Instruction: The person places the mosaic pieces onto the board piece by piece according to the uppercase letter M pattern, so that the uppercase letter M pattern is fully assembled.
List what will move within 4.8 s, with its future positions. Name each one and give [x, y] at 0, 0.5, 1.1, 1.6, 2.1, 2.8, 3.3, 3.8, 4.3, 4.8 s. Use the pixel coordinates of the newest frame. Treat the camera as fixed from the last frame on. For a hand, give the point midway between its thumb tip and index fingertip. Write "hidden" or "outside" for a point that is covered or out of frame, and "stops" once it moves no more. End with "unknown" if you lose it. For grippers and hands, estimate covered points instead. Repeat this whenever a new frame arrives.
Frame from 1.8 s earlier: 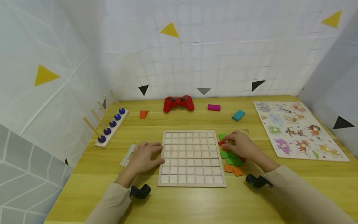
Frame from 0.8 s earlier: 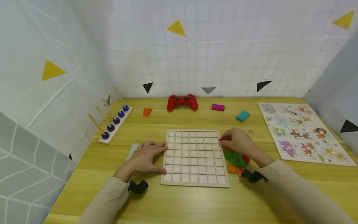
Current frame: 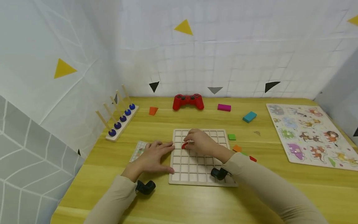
green square mosaic tile: [232, 137] [232, 137] [232, 137] [232, 136] [233, 137] [201, 146] [195, 145] stops
right hand: [188, 145] [190, 145] [238, 140] [238, 138] [238, 137] [206, 146] [200, 144] [200, 145] [202, 144] [250, 146]

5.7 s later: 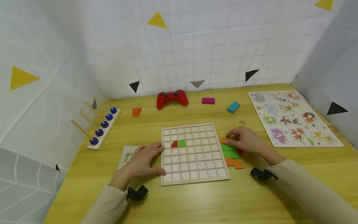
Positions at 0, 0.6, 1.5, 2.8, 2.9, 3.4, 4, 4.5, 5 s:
orange square mosaic tile: [224, 140] [226, 136] [226, 136] [189, 142] stops
green square mosaic tile: [232, 147] [232, 142] hidden [234, 140] stops
right hand: [230, 140] [231, 135] [231, 136] [195, 143] [194, 142] [206, 138] [237, 141] stops

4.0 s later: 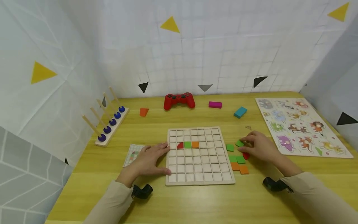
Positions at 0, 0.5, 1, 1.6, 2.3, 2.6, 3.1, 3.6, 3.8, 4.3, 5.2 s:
green square mosaic tile: [239, 144] [240, 144] [240, 144] [234, 141] [209, 143] [205, 144] stops
right hand: [243, 145] [245, 144] [246, 145] [239, 142] [215, 143] [210, 145] [210, 144] [210, 143] [219, 137] [244, 147] [250, 156]

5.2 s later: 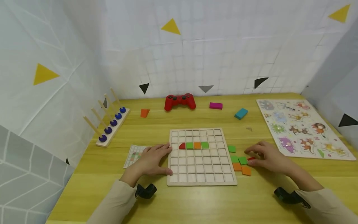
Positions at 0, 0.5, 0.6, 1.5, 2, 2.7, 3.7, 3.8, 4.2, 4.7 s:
red quarter-circle mosaic tile: [251, 159] [257, 155] [258, 154] [247, 149] [222, 144] [212, 145] stops
right hand: [250, 157] [256, 158] [257, 155] [248, 151] [224, 147] [217, 146] [240, 149] stops

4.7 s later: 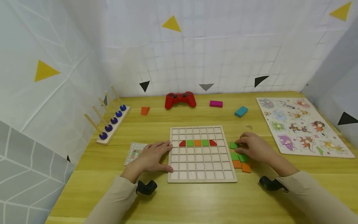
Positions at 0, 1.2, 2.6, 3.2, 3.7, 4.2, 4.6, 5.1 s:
green square mosaic tile: [234, 146] [198, 148] [184, 149] stops
orange square mosaic tile: [246, 168] [246, 168] [246, 168] [246, 168] [247, 167] [248, 162] [233, 155] [207, 153]
right hand: [239, 148] [202, 149] [188, 150] [245, 148] [252, 170] [253, 164] [239, 158] [213, 155]

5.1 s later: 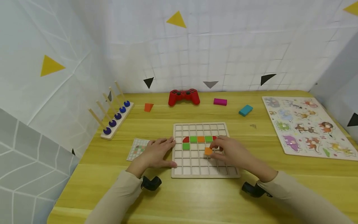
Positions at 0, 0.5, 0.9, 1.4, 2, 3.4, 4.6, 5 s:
orange square mosaic tile: [209, 151] [193, 154] [189, 153] stops
green square mosaic tile: [247, 156] [247, 156] [247, 156] [247, 156] [247, 156] [243, 149] [205, 146] [202, 146]
right hand: [215, 153] [200, 155] [194, 154] [193, 155] [253, 153] [248, 149] [211, 146] [208, 146]

